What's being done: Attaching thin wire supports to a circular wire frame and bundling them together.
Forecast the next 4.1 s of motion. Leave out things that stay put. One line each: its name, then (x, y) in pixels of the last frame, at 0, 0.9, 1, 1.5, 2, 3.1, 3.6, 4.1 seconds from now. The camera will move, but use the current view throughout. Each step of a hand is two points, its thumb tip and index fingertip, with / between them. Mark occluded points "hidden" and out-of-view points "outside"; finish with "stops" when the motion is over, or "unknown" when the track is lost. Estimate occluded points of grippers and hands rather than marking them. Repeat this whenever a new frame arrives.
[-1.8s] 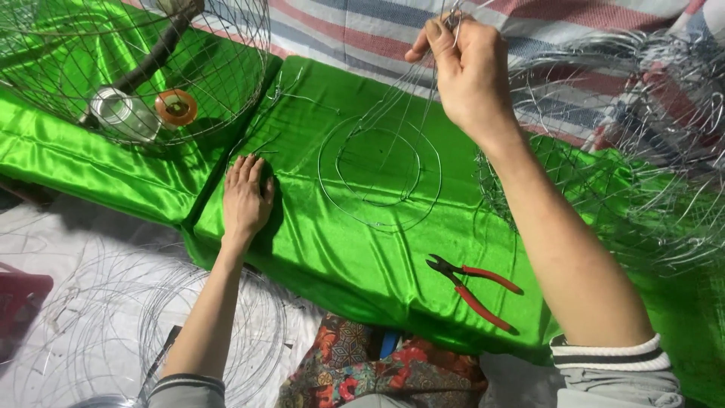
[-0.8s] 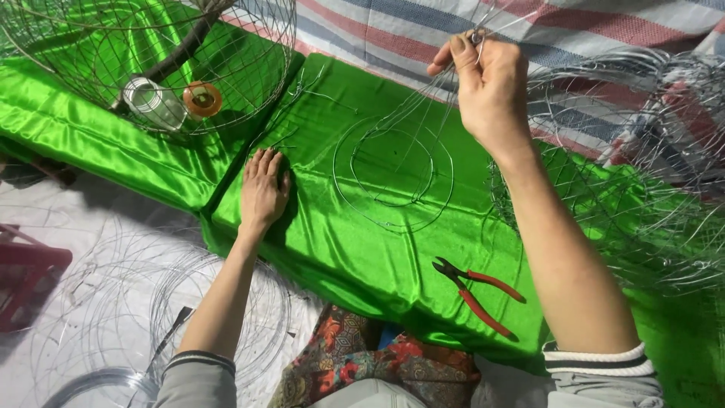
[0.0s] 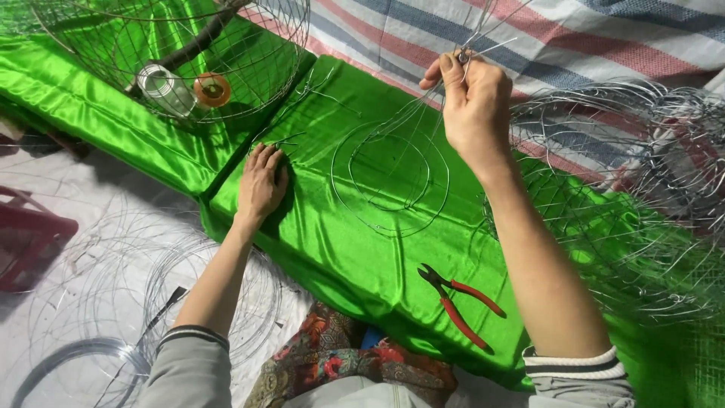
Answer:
circular wire frame with support wires: (407, 147) (396, 146) (395, 145) (392, 141) (397, 141) hidden hidden (411, 145)
left hand: (284, 168)/(281, 151) (265, 157)/(270, 141) (259, 149)/(264, 136) (271, 142)/(273, 144) (269, 149)/(268, 144) (281, 164)/(283, 156) (357, 236)/(369, 219) (440, 303)/(459, 282)

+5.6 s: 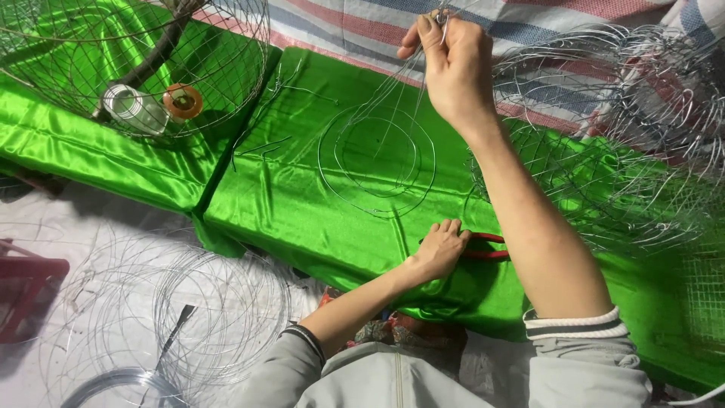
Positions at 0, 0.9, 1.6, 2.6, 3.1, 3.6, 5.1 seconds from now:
short wire piece: (266, 145) hidden hidden (275, 133) (272, 126) (271, 137) hidden
left hand: (446, 248)/(465, 234) (293, 178)/(300, 167) (261, 150)/(266, 149) (277, 138)/(281, 131) (279, 136)/(282, 132) (270, 138)/(277, 132) (283, 132)/(281, 133)
right hand: (421, 20)/(404, 43) (418, 17)/(402, 40) (417, 19)/(402, 44) (421, 29)/(406, 54) (419, 28)/(405, 52) (421, 33)/(405, 55) (417, 36)/(403, 60)

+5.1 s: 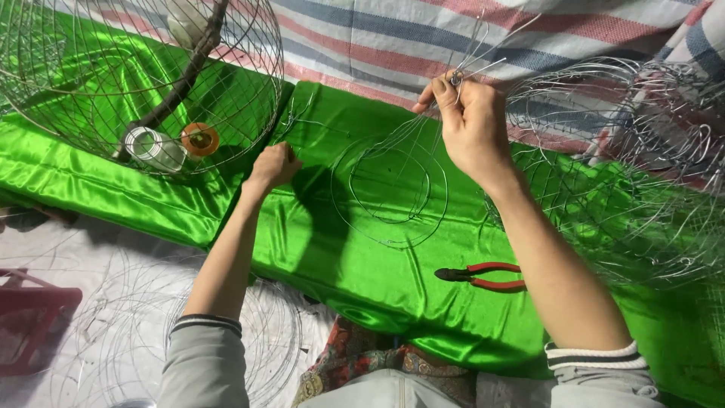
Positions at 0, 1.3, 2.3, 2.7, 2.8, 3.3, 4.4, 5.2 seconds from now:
circular wire frame with support wires: (403, 162) (401, 154) (398, 154) (398, 156) (400, 157) (407, 161) (405, 164) (391, 178)
wire piece with hooked end: (306, 105) (306, 105) (325, 94) (336, 88) (358, 75) hidden (299, 124) (299, 124)
left hand: (296, 162)/(294, 163) (284, 116)/(286, 118) (304, 119)/(308, 114) (320, 112)/(322, 107) (331, 106)/(337, 101) (353, 68)/(368, 64) (290, 166)/(297, 153) (232, 259)/(230, 255)
right hand: (435, 84)/(419, 104) (423, 84)/(404, 115) (427, 82)/(409, 116) (426, 82)/(408, 113) (426, 82)/(409, 112) (432, 84)/(417, 101) (437, 75)/(421, 92) (425, 78)/(414, 98)

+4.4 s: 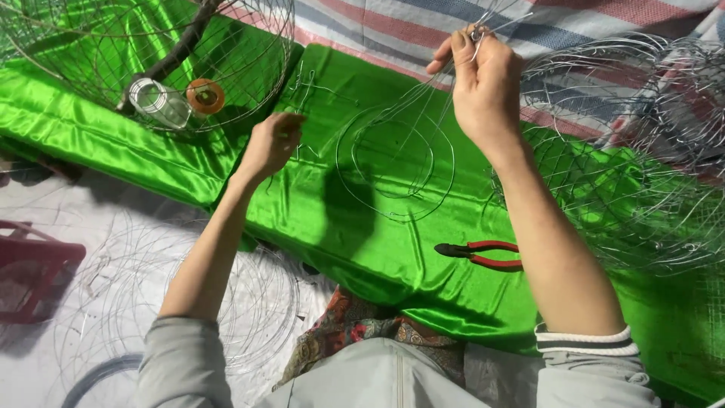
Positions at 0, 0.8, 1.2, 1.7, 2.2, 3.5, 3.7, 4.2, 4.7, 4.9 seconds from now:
circular wire frame with support wires: (413, 130) (398, 145) (393, 145) (395, 148) (396, 152) (413, 135) stops
long thin binding wire: hidden hidden hidden hidden hidden (274, 177) (299, 140) (353, 93) (437, 59) (445, 58)
left hand: (295, 131)/(303, 118) (233, 225)/(232, 221) (233, 224)/(230, 224) (224, 227)/(224, 222) (262, 182)/(255, 169) (290, 142)/(295, 144) (294, 139)/(295, 142) (344, 94)/(357, 84) (424, 49)/(433, 60) (428, 54)/(438, 65)
right hand: (454, 34)/(436, 55) (442, 36)/(428, 61) (443, 36)/(429, 63) (443, 46)/(438, 62) (456, 39)/(443, 52) (451, 33)/(432, 64) (449, 37)/(431, 64) (451, 53)/(437, 68) (450, 54)/(461, 87) (446, 54)/(462, 94)

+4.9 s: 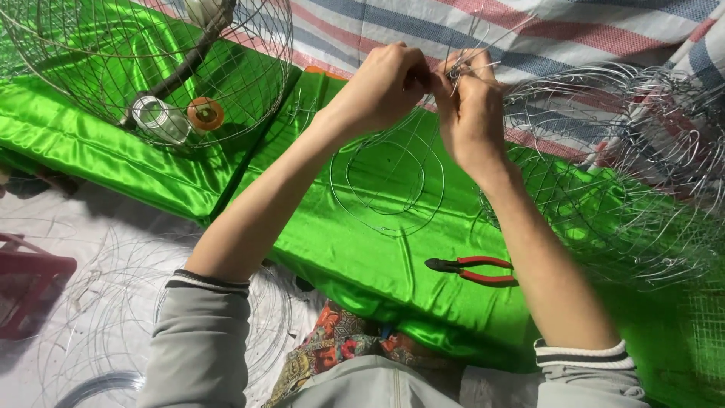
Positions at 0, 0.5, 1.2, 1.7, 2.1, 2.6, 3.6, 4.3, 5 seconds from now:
long thin binding wire: (431, 82) (419, 72) (416, 75) (411, 73) (418, 69) (422, 70) (416, 94) (450, 94) (468, 101)
left hand: (415, 78)/(425, 88) (399, 70)/(411, 73) (410, 64)/(390, 77) (412, 67)/(386, 76) (413, 61)/(392, 66) (421, 61)/(397, 70) (398, 88)/(427, 94) (457, 106)/(465, 126) (458, 108)/(462, 121)
right hand: (431, 78)/(447, 114) (429, 74)/(427, 69) (420, 78)/(445, 109) (417, 76)/(450, 110) (424, 76)/(448, 113) (430, 78)/(442, 104) (427, 60)/(444, 101) (430, 54)/(426, 82) (444, 45)/(435, 75)

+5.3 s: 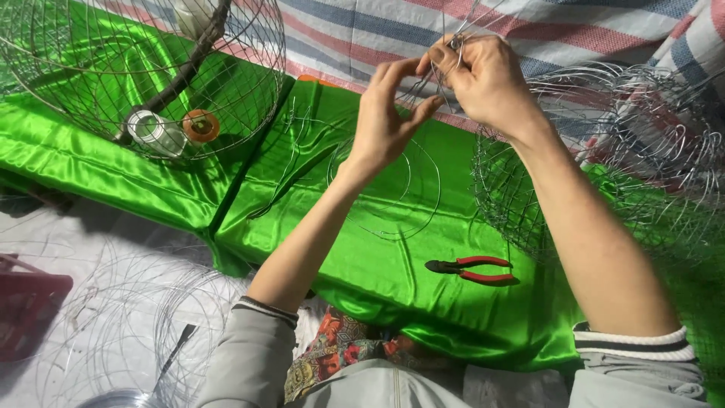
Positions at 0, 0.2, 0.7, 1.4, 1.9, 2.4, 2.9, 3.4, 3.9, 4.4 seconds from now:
left hand: (438, 103)/(422, 65) (438, 96)/(431, 72) (436, 103)/(438, 77) (438, 101)/(442, 90) (434, 97)/(434, 97) (437, 100)/(435, 96) (433, 104)/(432, 100) (435, 105)/(433, 96) (433, 104)/(438, 88) (437, 96)/(437, 89)
right hand: (429, 54)/(421, 75) (429, 59)/(423, 79) (430, 70)/(422, 84) (428, 80)/(434, 64) (428, 77)/(432, 66) (429, 84)/(432, 71) (448, 116)/(451, 45) (453, 106)/(455, 100) (463, 94)/(464, 104) (463, 92)/(462, 97)

